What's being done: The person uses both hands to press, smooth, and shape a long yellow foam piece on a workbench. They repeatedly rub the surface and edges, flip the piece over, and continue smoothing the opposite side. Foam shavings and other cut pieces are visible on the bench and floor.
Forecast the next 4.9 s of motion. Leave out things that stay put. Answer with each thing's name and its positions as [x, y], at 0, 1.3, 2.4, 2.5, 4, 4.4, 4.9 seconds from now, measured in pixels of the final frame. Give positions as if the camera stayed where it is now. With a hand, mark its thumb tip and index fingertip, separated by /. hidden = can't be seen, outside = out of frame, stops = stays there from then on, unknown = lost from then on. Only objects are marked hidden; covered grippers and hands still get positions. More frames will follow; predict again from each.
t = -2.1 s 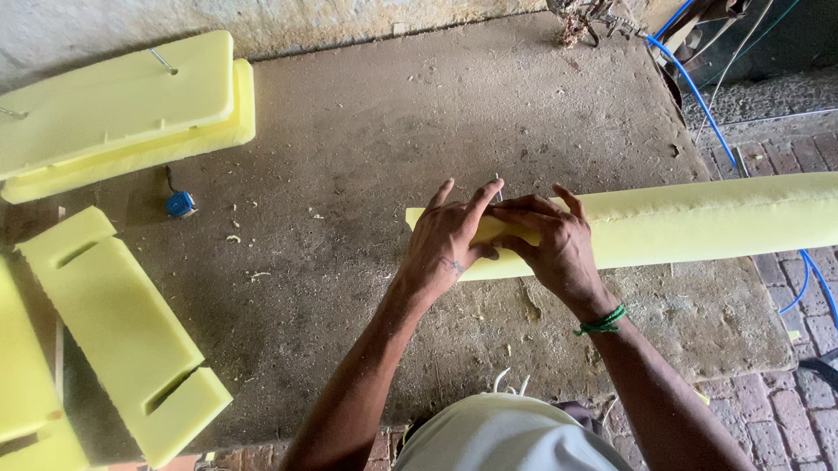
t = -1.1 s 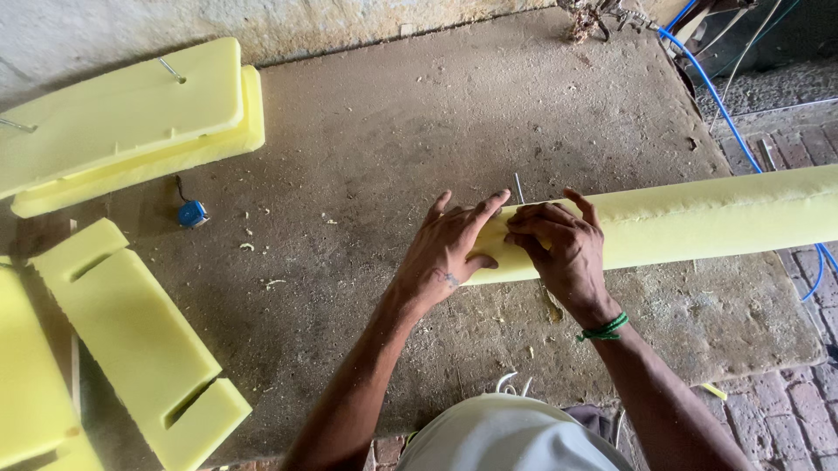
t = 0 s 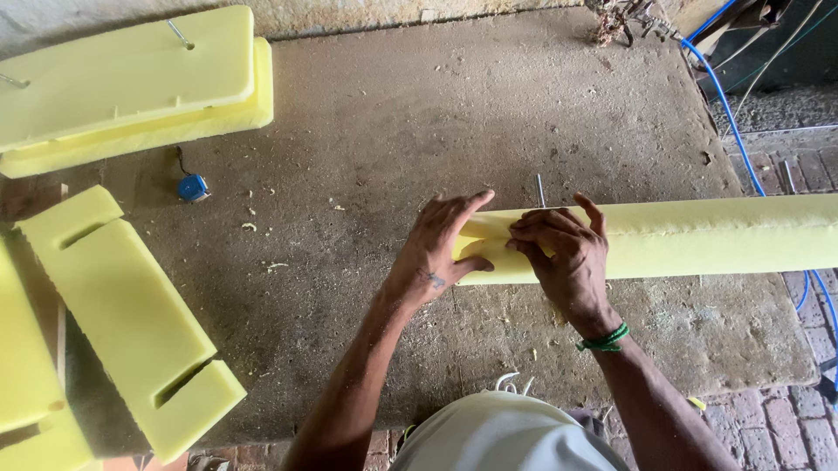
long yellow foam cushion with two bolts and embossed logo: [668, 238] [648, 238] [644, 235] [643, 236] [684, 235] [681, 233] [671, 229]
left hand: [491, 272]/[487, 196] [492, 252]/[457, 196] [466, 246]/[430, 209] [459, 248]/[427, 213] [463, 226]/[454, 198] [517, 219]/[518, 210] [531, 210]/[539, 181]
right hand: [508, 242]/[512, 235] [501, 246]/[505, 218] [490, 245]/[487, 227] [488, 243]/[489, 229] [587, 225]/[592, 215] [581, 229]/[584, 218] [563, 224]/[564, 210]

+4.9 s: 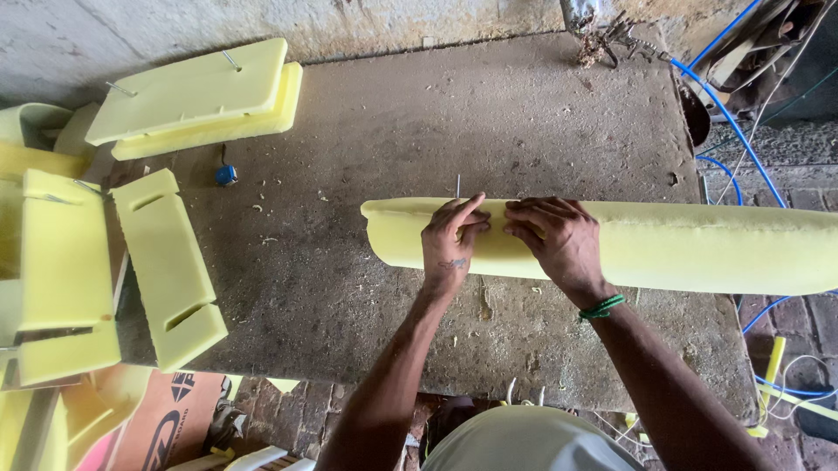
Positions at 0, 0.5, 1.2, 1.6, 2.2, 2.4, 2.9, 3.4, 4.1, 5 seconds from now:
long yellow foam cushion with two bolts and embossed logo: [613, 245] [609, 248] [563, 334] [562, 330] [526, 284] [526, 285] [510, 283] [478, 235] [490, 221] [491, 216]
left hand: [484, 215]/[483, 187] [493, 241]/[479, 202] [449, 381]/[442, 389] [495, 360]/[472, 355] [485, 272]/[446, 255] [456, 352]/[448, 332] [379, 360]/[398, 307] [527, 291]/[477, 248] [540, 301]/[530, 176] [538, 301]/[526, 181]
right hand: [509, 230]/[512, 217] [568, 232]/[572, 225] [684, 373]/[683, 352] [637, 275]/[629, 264] [605, 360]/[599, 342] [630, 370]/[619, 353] [697, 388]/[672, 311] [577, 237]/[613, 159] [598, 267]/[602, 157] [624, 246]/[612, 195]

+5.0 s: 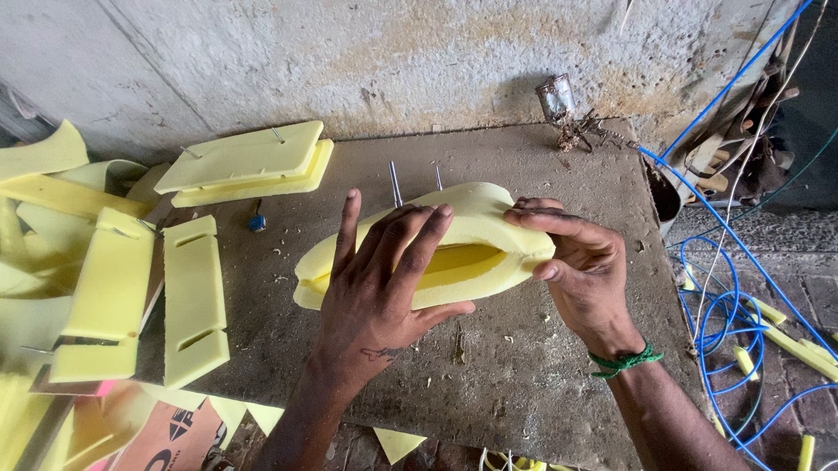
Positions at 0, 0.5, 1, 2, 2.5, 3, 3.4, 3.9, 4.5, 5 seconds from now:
long yellow foam cushion with two bolts and embossed logo: [432, 242] [441, 240] [446, 238] [448, 240] [460, 240] [465, 241] [474, 239] [486, 240] [491, 246] [494, 237]
left hand: [474, 319]/[442, 209] [479, 317]/[451, 217] [488, 314]/[462, 215] [499, 316]/[488, 225] [510, 321]/[510, 236] [484, 325]/[470, 199] [483, 297]/[465, 223] [486, 292]/[474, 231] [484, 261]/[485, 217] [463, 279]/[438, 208]
right hand: [543, 275]/[534, 234] [532, 301]/[528, 212] [521, 279]/[517, 249] [521, 303]/[525, 228] [519, 286]/[517, 251] [513, 272]/[515, 252] [517, 287]/[518, 229] [524, 283]/[526, 237] [504, 285]/[504, 254] [504, 264]/[506, 230]

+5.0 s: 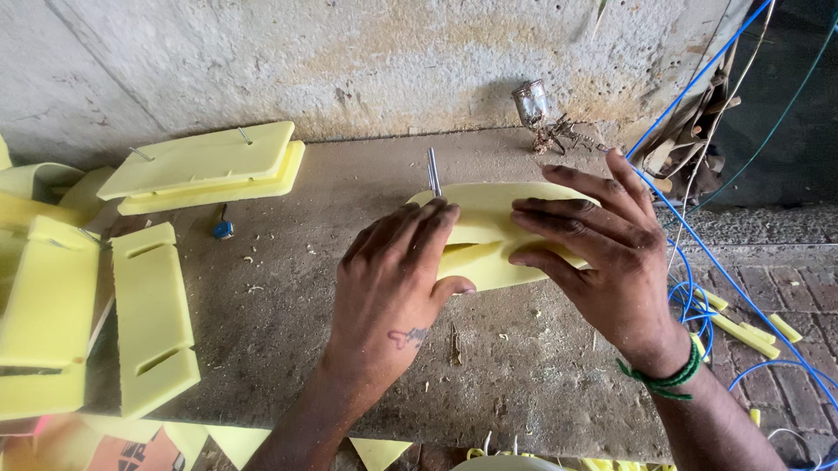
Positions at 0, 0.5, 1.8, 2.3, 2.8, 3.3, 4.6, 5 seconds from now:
long yellow foam cushion with two bolts and embossed logo: [504, 233] [511, 229] [516, 220] [525, 213] [529, 217] [524, 218] [506, 222] [506, 223]
left hand: [470, 278]/[444, 206] [480, 278]/[459, 207] [454, 269]/[428, 199] [414, 243]/[400, 225] [422, 256]/[407, 222] [424, 256]/[397, 202] [419, 255]/[388, 196] [418, 240]/[400, 214]
right hand: [517, 259]/[520, 226] [510, 260]/[522, 196] [488, 234]/[516, 195] [511, 212]/[552, 167] [515, 217]/[559, 168] [510, 221]/[545, 174] [488, 234]/[507, 199] [485, 239]/[509, 195]

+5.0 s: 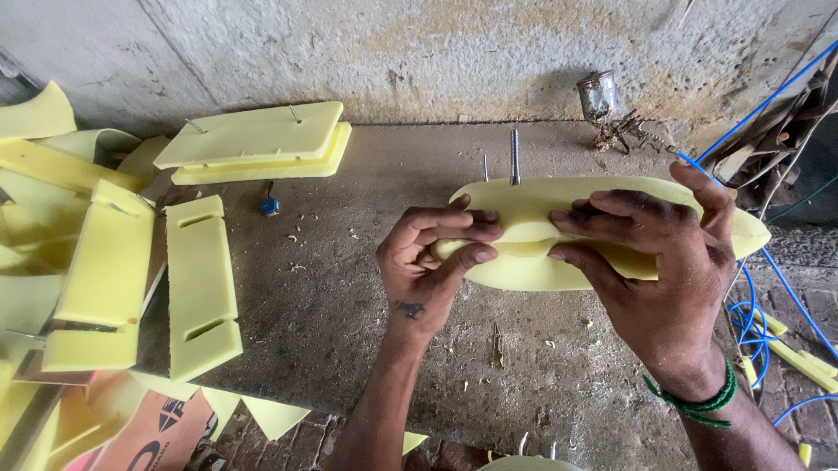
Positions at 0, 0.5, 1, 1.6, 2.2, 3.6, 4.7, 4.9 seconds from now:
long yellow foam cushion with two bolts and embossed logo: [592, 233] [591, 236] [588, 237] [587, 241] [592, 243] [599, 297] [555, 332] [551, 334]
left hand: [488, 241]/[472, 213] [497, 246]/[475, 223] [511, 249]/[483, 233] [534, 254]/[505, 218] [535, 275]/[493, 207] [626, 466]/[636, 417] [580, 386]/[604, 359] [581, 385]/[605, 359]
right hand: [563, 247]/[601, 202] [552, 257]/[570, 219] [548, 259]/[593, 216] [551, 261]/[585, 223] [554, 260]/[597, 234] [697, 428]/[808, 326] [763, 427]/[716, 380] [782, 441]/[738, 391]

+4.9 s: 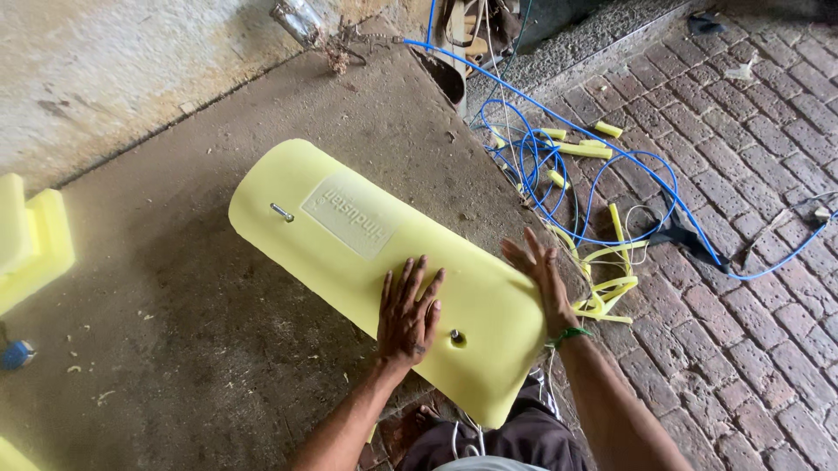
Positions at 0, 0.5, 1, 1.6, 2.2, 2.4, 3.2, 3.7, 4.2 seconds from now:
long yellow foam cushion with two bolts and embossed logo: [393, 275] [395, 274] [397, 271] [399, 257] [405, 252] [399, 252] [398, 267] [407, 274] [389, 266]
left hand: [435, 301]/[440, 267] [437, 300]/[442, 267] [442, 298]/[446, 264] [447, 286]/[450, 253] [452, 279]/[454, 246] [444, 278]/[443, 246] [412, 376]/[406, 377] [370, 275]/[347, 300] [331, 224]/[336, 186]
right hand: [568, 246]/[537, 222] [584, 302]/[571, 284] [551, 328]/[544, 336] [582, 295]/[577, 291] [559, 360]/[530, 340] [559, 346]/[540, 334] [531, 245]/[504, 246] [447, 243]/[446, 246] [362, 404]/[353, 368]

